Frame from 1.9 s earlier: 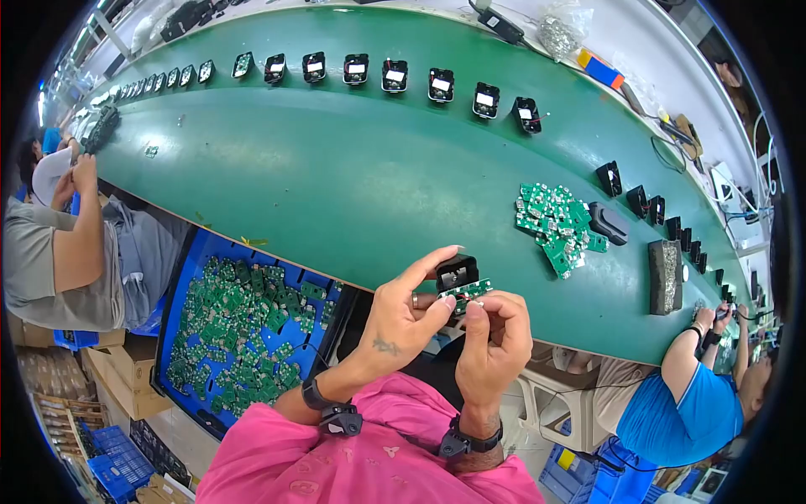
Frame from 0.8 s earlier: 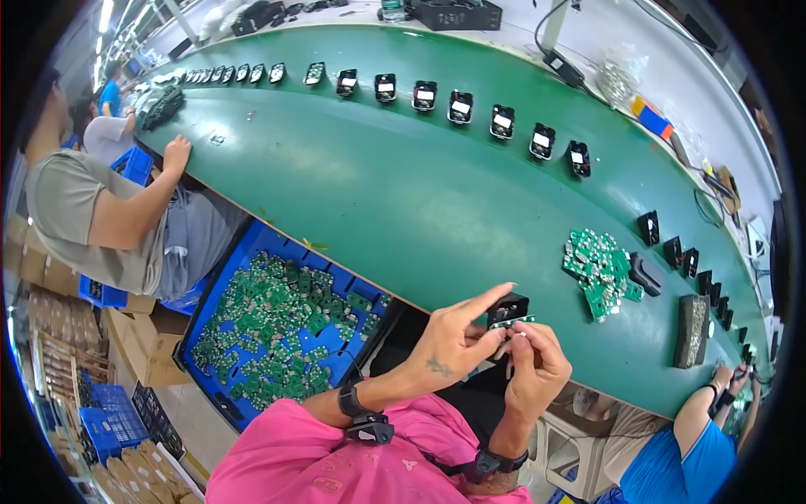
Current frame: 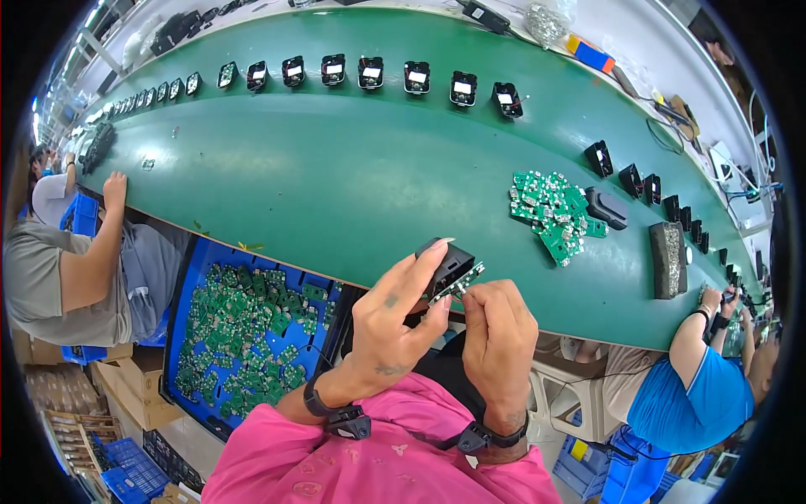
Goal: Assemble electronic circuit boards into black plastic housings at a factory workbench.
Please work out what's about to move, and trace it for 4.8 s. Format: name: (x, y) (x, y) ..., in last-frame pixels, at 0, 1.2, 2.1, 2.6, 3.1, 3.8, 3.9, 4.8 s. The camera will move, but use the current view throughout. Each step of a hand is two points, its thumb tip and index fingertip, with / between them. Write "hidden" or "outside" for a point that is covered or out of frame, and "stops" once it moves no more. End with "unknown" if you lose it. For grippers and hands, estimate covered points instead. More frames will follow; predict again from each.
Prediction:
black plastic housing: (446, 265) (463, 266) (508, 213) (520, 219) (515, 233) (488, 201) (459, 194) (389, 148)
green circuit board: (458, 282) (472, 284) (519, 231) (522, 238) (515, 235) (487, 201) (456, 193) (388, 149)
left hand: (441, 300)/(436, 242) (453, 294)/(460, 248) (503, 267)/(511, 221) (484, 264)/(514, 220) (495, 257)/(507, 226) (473, 222)/(478, 195) (449, 211)/(453, 191) (396, 175)/(399, 162)
right hand: (466, 301)/(470, 297) (484, 297)/(482, 301) (518, 260)/(518, 272) (516, 253)/(525, 268) (511, 253)/(524, 268) (493, 226)/(491, 202) (467, 214)/(464, 198) (415, 172)/(413, 160)

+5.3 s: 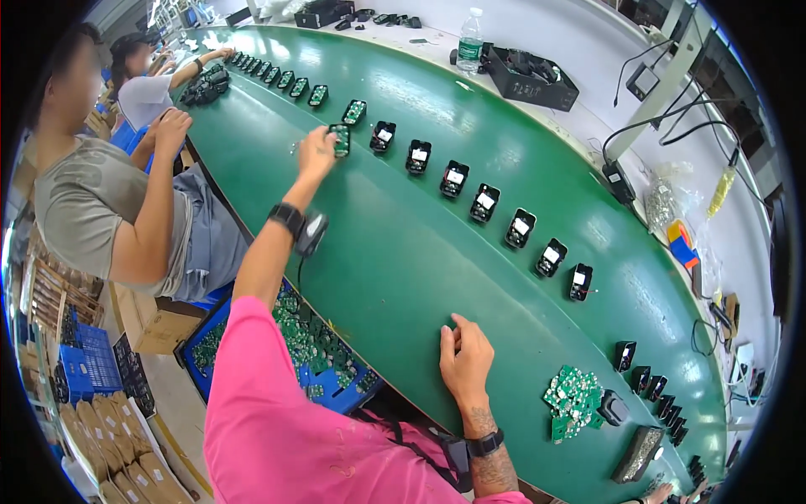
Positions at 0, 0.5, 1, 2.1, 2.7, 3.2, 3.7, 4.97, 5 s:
black plastic housing: (339, 141) (376, 118) hidden (419, 153) stops
green circuit board: (339, 140) (376, 116) hidden (421, 151) stops
black plastic housing: (383, 137) (383, 137) (377, 128) (506, 366) (506, 366) (506, 366) (518, 380) (538, 402) (539, 402)
green circuit board: hidden hidden hidden (498, 378) (497, 377) (504, 375) (513, 386) (534, 416) (534, 417)
left hand: (334, 132)/(329, 136) (370, 113)/(366, 110) (381, 143)/(388, 109) (461, 373)/(464, 361) (464, 368)/(468, 359) (482, 380)/(488, 349) (503, 393)/(519, 365) (519, 425)/(543, 383) (519, 426)/(543, 383)
right hand: (448, 329)/(454, 318) (451, 330)/(454, 328) (453, 338)/(459, 333) (515, 381)/(509, 385) (511, 384)/(505, 388) (519, 379)/(518, 384) (529, 388)/(534, 386) (532, 433)/(532, 429) (531, 434)/(531, 430)

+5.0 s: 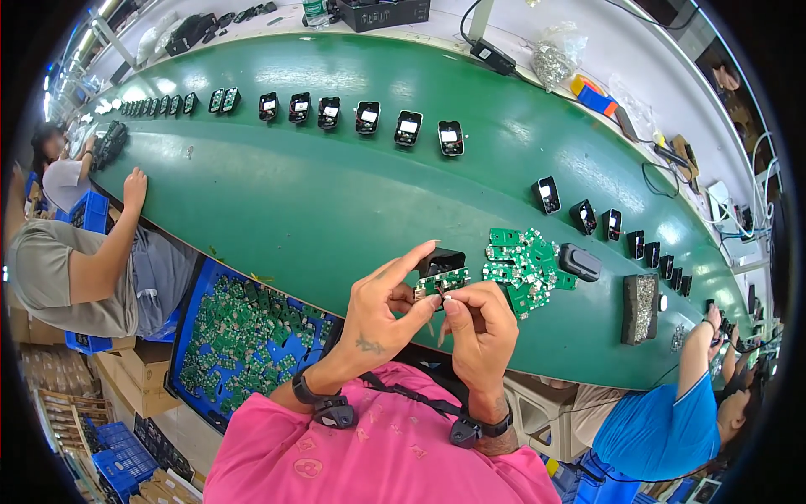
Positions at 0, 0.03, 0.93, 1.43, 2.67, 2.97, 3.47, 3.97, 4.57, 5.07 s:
black plastic housing: (442, 266) (442, 266) (447, 266) (451, 272) (467, 292) (478, 297) (477, 299) (480, 290) (379, 214) (258, 108)
green circuit board: (442, 282) (442, 282) (449, 287) (456, 292) (474, 310) (476, 311) (481, 305) (482, 292) (380, 213) (258, 106)
left hand: (433, 300)/(431, 241) (433, 299)/(432, 241) (432, 300)/(442, 246) (435, 304)/(455, 257) (461, 313)/(469, 268) (452, 305)/(475, 267) (457, 310)/(474, 274) (463, 290)/(464, 263) (366, 209)/(368, 191) (248, 105)/(245, 100)
right hand: (449, 302)/(448, 298) (448, 303)/(447, 298) (458, 301)/(462, 295) (461, 302)/(464, 301) (482, 306)/(480, 314) (479, 306)/(484, 313) (480, 298)/(486, 309) (484, 294)/(483, 277) (431, 268)/(442, 244) (431, 289)/(433, 280)

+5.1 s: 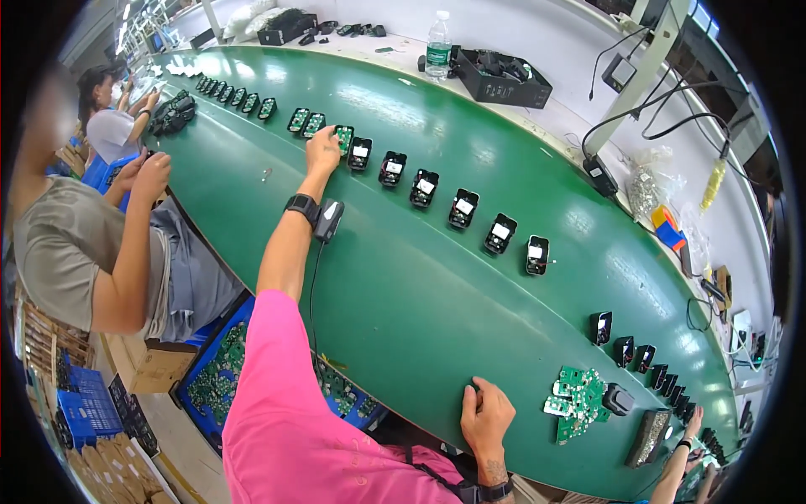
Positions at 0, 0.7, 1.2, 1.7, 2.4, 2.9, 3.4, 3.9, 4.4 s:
black plastic housing: (360, 154) (376, 172) (502, 394) (502, 394) (502, 394) (502, 394) (502, 394) (509, 390) (528, 403)
green circuit board: hidden hidden hidden (498, 454) (498, 401) (496, 406) (493, 404) (497, 391) (508, 405)
left hand: (332, 135)/(330, 127) (377, 198)/(378, 158) (488, 417)/(506, 378) (498, 441)/(503, 431) (463, 397)/(464, 385) (467, 392)/(468, 384) (468, 392)/(469, 383) (489, 393)/(505, 362) (503, 407)/(524, 375)
right hand: (470, 389)/(475, 382) (482, 390)/(487, 385) (577, 389)/(579, 375) (510, 445)/(512, 437) (517, 399)/(513, 405) (516, 399)/(512, 406) (512, 396)/(508, 403) (513, 390)/(512, 393) (519, 413)/(523, 407)

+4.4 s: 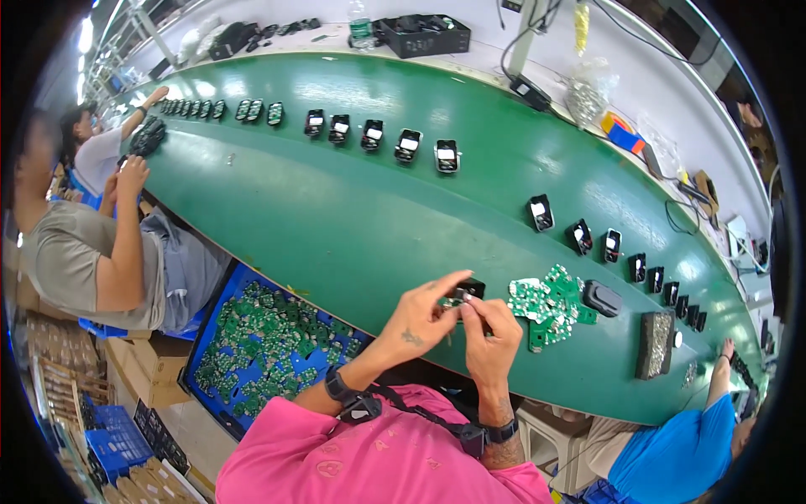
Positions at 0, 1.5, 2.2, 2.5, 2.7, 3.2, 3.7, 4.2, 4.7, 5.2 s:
black plastic housing: (469, 292) (497, 296) (492, 303) (487, 305) (482, 300) (502, 317) (502, 300) (503, 320) (492, 317) (495, 320)
green circuit board: (453, 302) (486, 316) (490, 319) (485, 319) (475, 316) (494, 328) (508, 323) (500, 334) (491, 329) (491, 331)
left hand: (452, 307)/(464, 269) (478, 326)/(502, 278) (474, 332)/(503, 289) (479, 334)/(485, 283) (480, 335)/(481, 280) (494, 356)/(510, 291) (497, 303)/(505, 276) (497, 341)/(515, 295) (474, 335)/(501, 285) (486, 334)/(502, 297)
right hand: (466, 308)/(468, 300) (495, 329)/(497, 325) (495, 333)/(496, 332) (504, 320)/(507, 320) (500, 319)/(501, 322) (515, 325)/(513, 333) (528, 324)/(518, 336) (506, 337)/(510, 351) (507, 327)/(507, 337) (510, 328)/(509, 340)

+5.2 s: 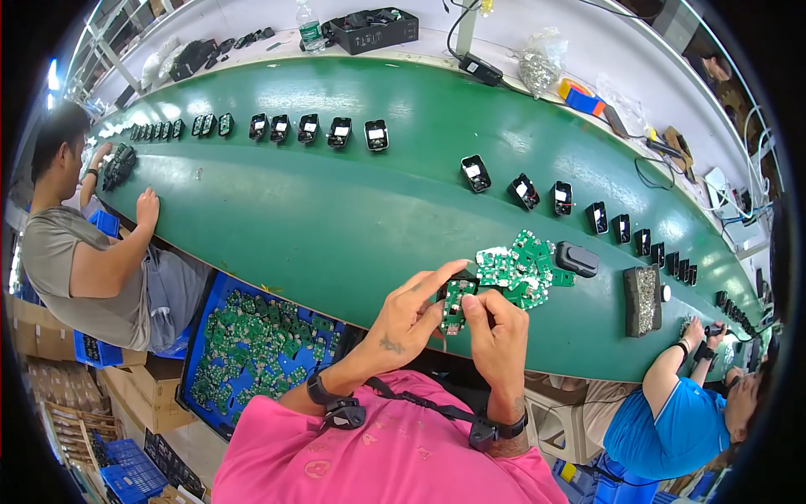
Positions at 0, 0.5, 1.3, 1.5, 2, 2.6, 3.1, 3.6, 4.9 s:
black plastic housing: (457, 291) (456, 290) (463, 296) (461, 303) (461, 310) (429, 206) (438, 148) (420, 144) (420, 144)
green circuit board: (458, 304) (455, 295) (462, 299) (460, 304) (460, 311) (428, 202) (437, 147) (420, 142) (420, 142)
black plastic housing: (309, 127) (309, 127) (309, 127) (309, 127) (309, 127) (309, 127) (309, 127) (302, 127) (456, 274)
left hand: (446, 305)/(459, 266) (445, 296)/(452, 266) (451, 299)/(461, 273) (450, 306)/(464, 281) (447, 311)/(452, 278) (422, 203)/(429, 209) (423, 151)/(417, 120) (304, 143)/(305, 118) (414, 299)/(423, 287)
right hand: (470, 296)/(473, 309) (465, 292)/(476, 304) (475, 289)/(475, 277) (475, 294)/(475, 280) (468, 298)/(469, 276) (438, 284)/(448, 272) (443, 295)/(449, 291) (438, 295)/(446, 291) (472, 288)/(470, 297)

